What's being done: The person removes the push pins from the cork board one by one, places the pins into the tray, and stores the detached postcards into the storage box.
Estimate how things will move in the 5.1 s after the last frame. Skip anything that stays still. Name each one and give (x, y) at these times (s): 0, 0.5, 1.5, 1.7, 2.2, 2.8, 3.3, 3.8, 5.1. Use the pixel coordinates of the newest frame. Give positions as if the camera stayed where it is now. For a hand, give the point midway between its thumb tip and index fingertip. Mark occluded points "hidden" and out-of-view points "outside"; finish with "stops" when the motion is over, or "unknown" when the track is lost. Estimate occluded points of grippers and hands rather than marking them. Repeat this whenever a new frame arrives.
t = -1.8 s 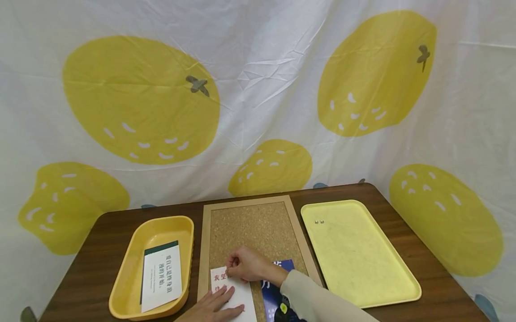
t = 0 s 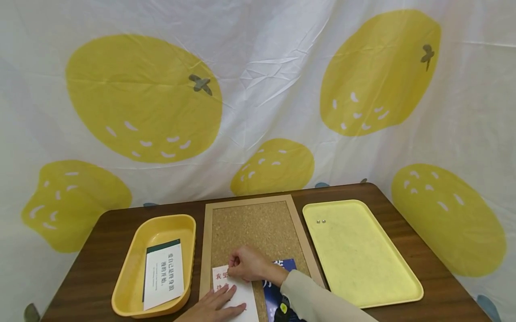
small metal push pin: hidden hidden hidden hidden (230, 272) (231, 269) (234, 262) (241, 256) (271, 246)
right hand: (236, 266) (234, 267) (233, 267) (235, 266) (236, 264) (236, 260) (240, 255) (248, 250) (275, 237)

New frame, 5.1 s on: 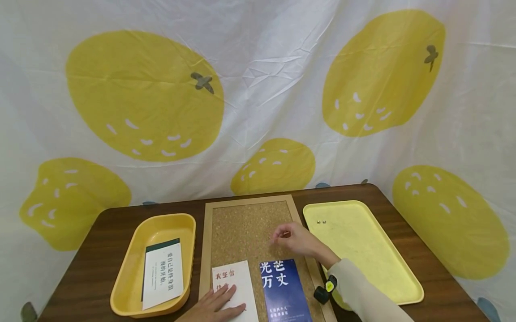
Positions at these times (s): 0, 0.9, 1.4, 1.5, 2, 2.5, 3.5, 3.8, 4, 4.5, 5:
small metal push pin: (271, 246) (294, 237) (316, 232) (319, 232) (330, 229) stops
right hand: (276, 237) (297, 231) (316, 228) (319, 227) (329, 224) (333, 223) (330, 224) (330, 224) (330, 225) (330, 224) (333, 221)

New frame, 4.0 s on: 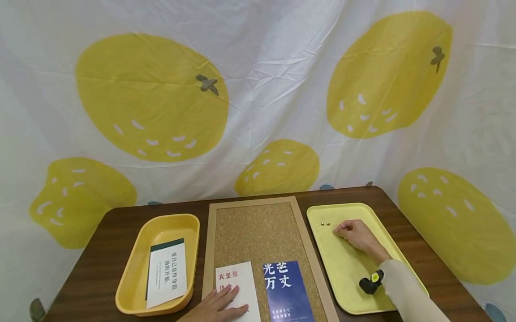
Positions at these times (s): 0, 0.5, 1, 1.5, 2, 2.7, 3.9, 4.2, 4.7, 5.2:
right hand: (334, 227) (334, 227) (336, 223) (334, 220) (321, 220) (298, 228) (257, 248) (251, 252) (248, 258) (249, 260)

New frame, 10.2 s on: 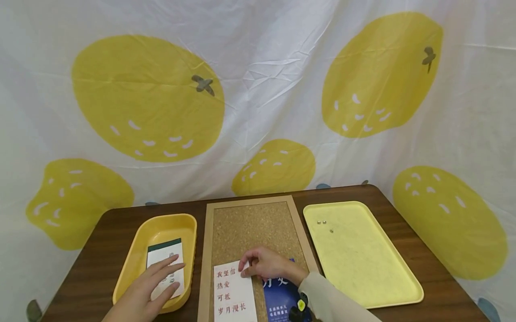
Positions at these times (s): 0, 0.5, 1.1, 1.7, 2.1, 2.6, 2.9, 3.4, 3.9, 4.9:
left hand: (192, 269) (171, 264) (147, 256) (144, 257) (147, 258) stops

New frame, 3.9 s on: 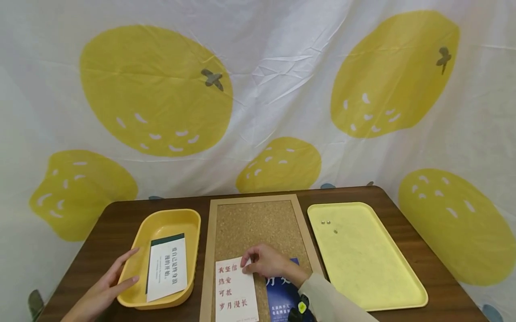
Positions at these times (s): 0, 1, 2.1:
white postcard with red characters: (235, 290) (234, 286) (227, 259)
right hand: (247, 263) (244, 257) (239, 230)

